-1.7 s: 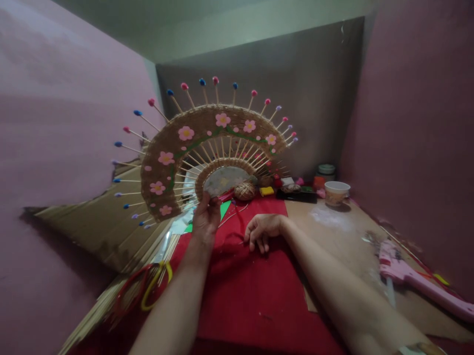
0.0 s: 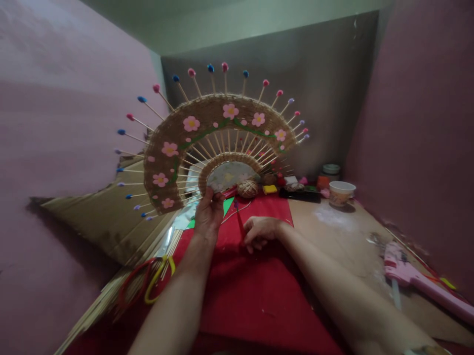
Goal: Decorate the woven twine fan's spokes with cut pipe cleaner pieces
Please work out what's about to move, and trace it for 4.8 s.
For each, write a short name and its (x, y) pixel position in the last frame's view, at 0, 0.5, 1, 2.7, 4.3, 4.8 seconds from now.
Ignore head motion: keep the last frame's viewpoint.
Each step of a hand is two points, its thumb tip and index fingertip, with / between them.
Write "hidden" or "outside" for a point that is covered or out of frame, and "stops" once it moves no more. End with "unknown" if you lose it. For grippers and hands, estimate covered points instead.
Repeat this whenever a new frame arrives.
woven twine fan with pink flowers: (218, 140) (219, 142) (235, 148) hidden (250, 155) (251, 161)
left hand: (211, 186)/(209, 187) (211, 187)/(209, 188) (219, 188)/(216, 189) (244, 213)/(246, 214) (242, 175)/(247, 164) (241, 172)/(248, 165)
right hand: (244, 245)/(248, 247) (247, 237)/(248, 240) (260, 180)/(265, 179) unknown

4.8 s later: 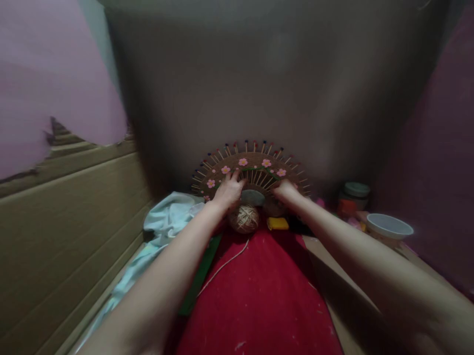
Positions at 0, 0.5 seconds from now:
left hand: (237, 193)/(247, 182) (228, 196)/(231, 188)
right hand: (270, 179)/(269, 179) (305, 170)/(304, 166)

